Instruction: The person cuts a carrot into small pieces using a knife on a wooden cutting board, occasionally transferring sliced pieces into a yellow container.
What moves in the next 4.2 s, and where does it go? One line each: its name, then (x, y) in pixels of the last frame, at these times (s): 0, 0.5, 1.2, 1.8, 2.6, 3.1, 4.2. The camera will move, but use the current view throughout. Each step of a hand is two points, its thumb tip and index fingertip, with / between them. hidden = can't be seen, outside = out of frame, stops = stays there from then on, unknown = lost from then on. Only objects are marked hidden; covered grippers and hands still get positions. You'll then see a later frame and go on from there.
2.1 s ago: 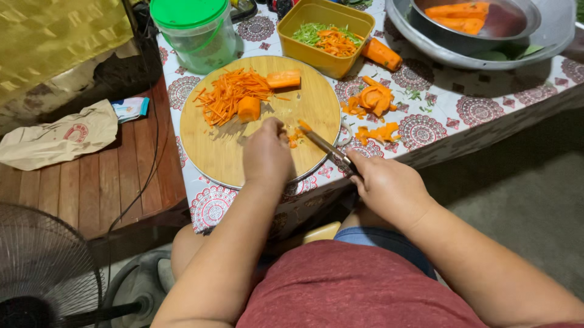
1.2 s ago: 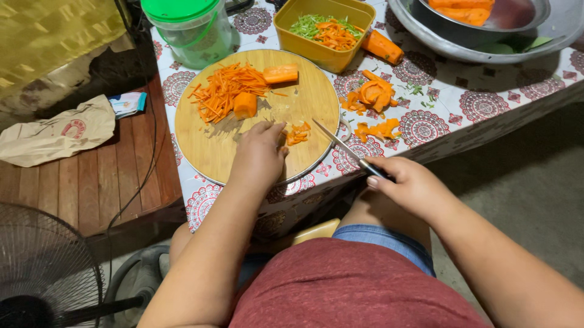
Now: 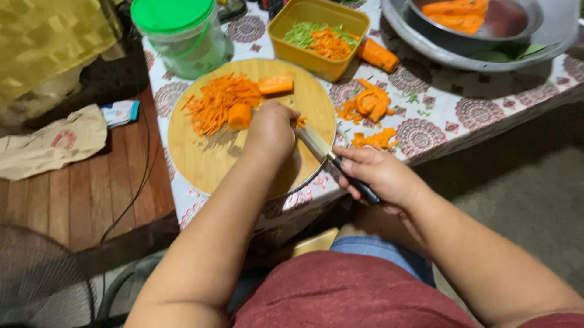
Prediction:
kitchen knife with black handle: (332, 159) (366, 68) (405, 90) (408, 83) (412, 79) (411, 160) (333, 156)
bunch of diced carrot bits: (300, 122) (335, 58) hidden hidden hidden hidden hidden
bunch of thin carrot slices: (375, 139) (375, 139) (375, 139) (375, 139) (375, 139) (375, 141) (317, 129)
small stack of carrot slivers: hidden hidden hidden hidden (310, 111) (301, 133) hidden
left hand: (290, 122)/(296, 114) (314, 55)/(316, 54) (357, 133)/(360, 123) (381, 140)/(378, 138) (305, 116)/(304, 113) (350, 146)/(361, 129) (311, 134)/(313, 124)
right hand: (346, 165)/(334, 150) (391, 96)/(378, 74) (413, 126)/(418, 95) (404, 116)/(416, 91) (407, 111)/(419, 88) (420, 180)/(416, 160) (349, 187)/(342, 165)

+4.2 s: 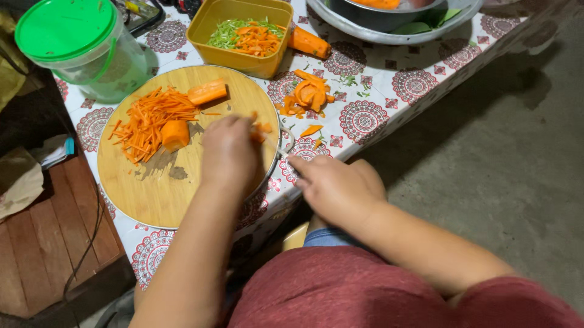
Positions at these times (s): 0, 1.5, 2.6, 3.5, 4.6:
kitchen knife with black handle: (283, 154) (372, 156) (313, 180) (286, 181) (258, 201)
bunch of thin carrot slices: (258, 129) (248, 139) stops
small stack of carrot slivers: hidden hidden (225, 159) (223, 162) (217, 182)
left hand: (254, 135)/(255, 124) (308, 121)/(309, 121) (216, 164)/(212, 155) (212, 182)/(220, 177) (210, 188)/(210, 187)
right hand: (304, 183)/(294, 161) (389, 177)/(378, 155) (351, 210)/(327, 186) (306, 202)/(294, 180) (285, 229)/(268, 199)

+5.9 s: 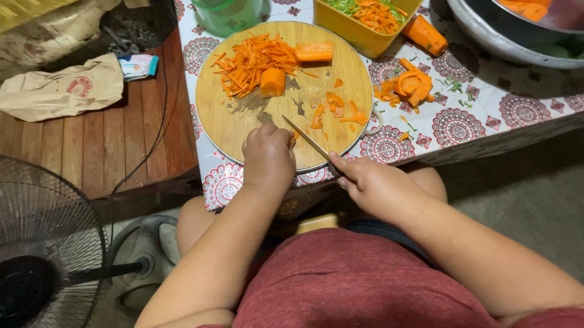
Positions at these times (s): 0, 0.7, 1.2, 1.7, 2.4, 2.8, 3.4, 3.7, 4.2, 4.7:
kitchen knife with black handle: (322, 152) (329, 160) (329, 158) (324, 155) (326, 163) (319, 156) (323, 164) (320, 159) (323, 165) (325, 164)
left hand: (289, 144)/(292, 140) (288, 140)/(286, 140) (288, 139)/(283, 138) (288, 139)/(285, 136) (286, 142)/(281, 141) (286, 141)/(282, 140) (284, 140)/(278, 141) stops
right hand: (342, 184)/(329, 158) (351, 195)/(337, 166) (352, 190)/(339, 164) (345, 187)/(332, 161) (350, 197)/(335, 168) (338, 186)/(326, 160) (347, 198)/(333, 170) (342, 189)/(328, 163) (346, 198)/(332, 170) (348, 196)/(332, 167)

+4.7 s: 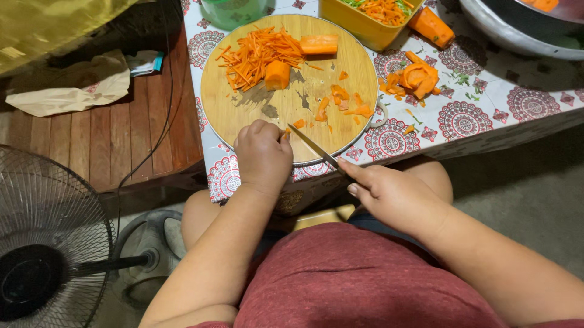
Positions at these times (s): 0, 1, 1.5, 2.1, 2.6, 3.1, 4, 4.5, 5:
kitchen knife with black handle: (328, 159) (339, 152) (352, 155) (373, 132) (347, 160) (344, 138) (331, 152) (322, 147) (328, 153)
small stack of carrot slivers: (289, 129) (316, 117) stops
small carrot slice: hidden hidden hidden hidden (270, 97) (277, 113) (295, 125) stops
left hand: (285, 138)/(280, 139) (283, 125)/(281, 117) (302, 143)/(298, 126) (320, 118)/(323, 110) (265, 101)/(264, 91) (273, 118)/(273, 109) (289, 136)/(292, 128) (294, 142)/(296, 129) (291, 142)/(293, 132)
right hand: (352, 191)/(335, 162) (370, 184)/(355, 156) (393, 189)/(371, 162) (385, 168)/(384, 137) (369, 191)/(363, 161) (365, 162)/(355, 139) (347, 186)/(339, 156) (339, 179)/(330, 153) (346, 187)/(336, 160)

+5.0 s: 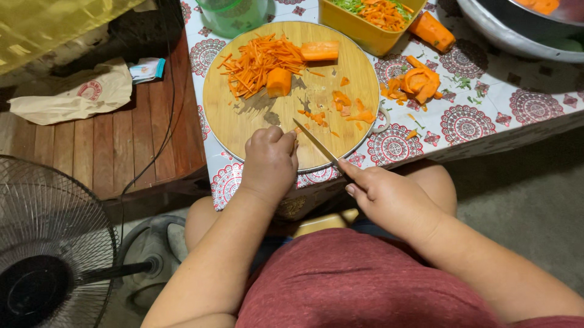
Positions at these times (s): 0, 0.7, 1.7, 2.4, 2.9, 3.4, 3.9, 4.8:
small carrot slice: (297, 131) (295, 129) (292, 137) (292, 136) (291, 136) (290, 137) stops
left hand: (294, 146)/(295, 136) (293, 146)/(294, 136) (293, 155)/(291, 144) (293, 157)/(290, 143) (294, 157)/(291, 145) (294, 155)/(290, 143) (294, 156)/(291, 146) (293, 155)/(288, 153)

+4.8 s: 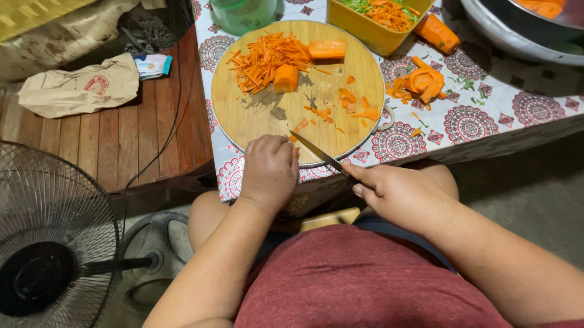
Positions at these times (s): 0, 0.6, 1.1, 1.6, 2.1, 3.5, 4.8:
kitchen knife with black handle: (332, 163) (347, 147) (345, 153) (398, 99) (397, 98) (341, 144) (335, 151)
left hand: (296, 152)/(291, 150) (281, 136)/(278, 131) (288, 125)/(286, 113) (341, 98)/(347, 92) (327, 103)/(350, 97) (300, 127)/(298, 126) (299, 135)/(300, 133)
right hand: (356, 192)/(340, 165) (364, 172)/(349, 147) (366, 183)/(352, 157) (402, 131)/(407, 103) (400, 129)/(405, 101) (357, 171)/(351, 147) (353, 181)/(341, 159)

